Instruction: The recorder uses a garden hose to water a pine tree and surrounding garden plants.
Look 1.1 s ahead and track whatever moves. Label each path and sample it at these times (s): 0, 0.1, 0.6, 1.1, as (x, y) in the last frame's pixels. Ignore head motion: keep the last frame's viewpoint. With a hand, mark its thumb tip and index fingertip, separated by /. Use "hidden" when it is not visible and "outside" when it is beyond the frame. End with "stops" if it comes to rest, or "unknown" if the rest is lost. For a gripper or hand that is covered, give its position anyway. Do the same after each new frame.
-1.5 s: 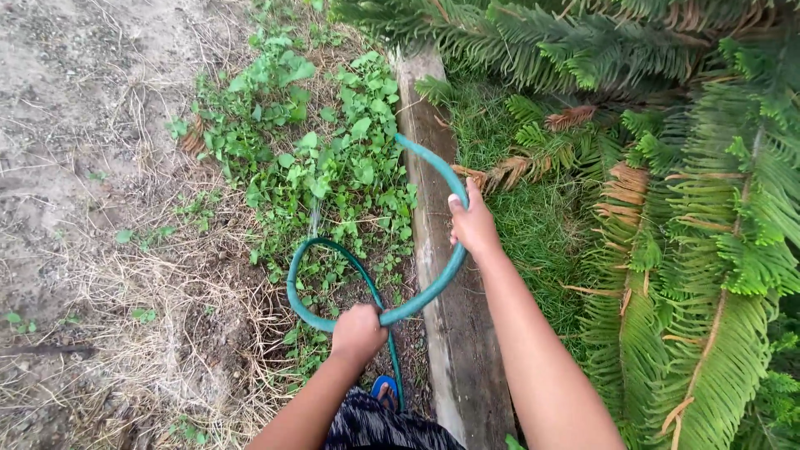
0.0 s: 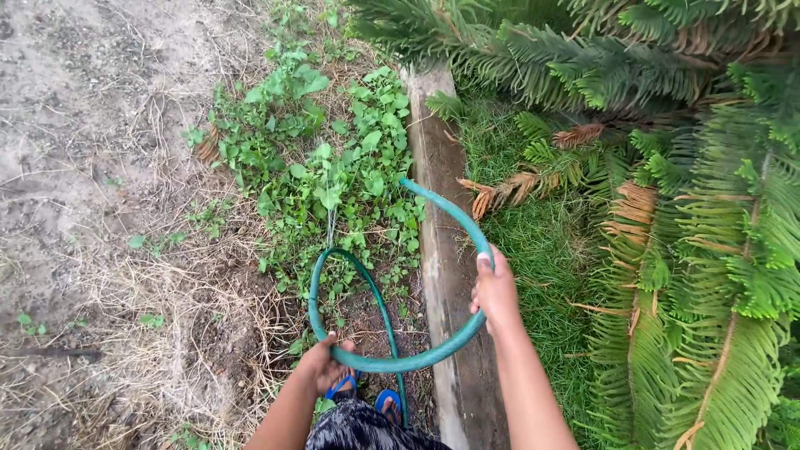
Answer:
green garden hose: (406, 364) (399, 368) (381, 368) (376, 370)
left hand: (334, 333)/(332, 343) (327, 335)/(332, 341) (293, 350)/(296, 358) (291, 360)/(295, 366)
right hand: (479, 260)/(483, 246) (477, 262)/(484, 246) (437, 251)/(445, 232) (422, 247)/(428, 228)

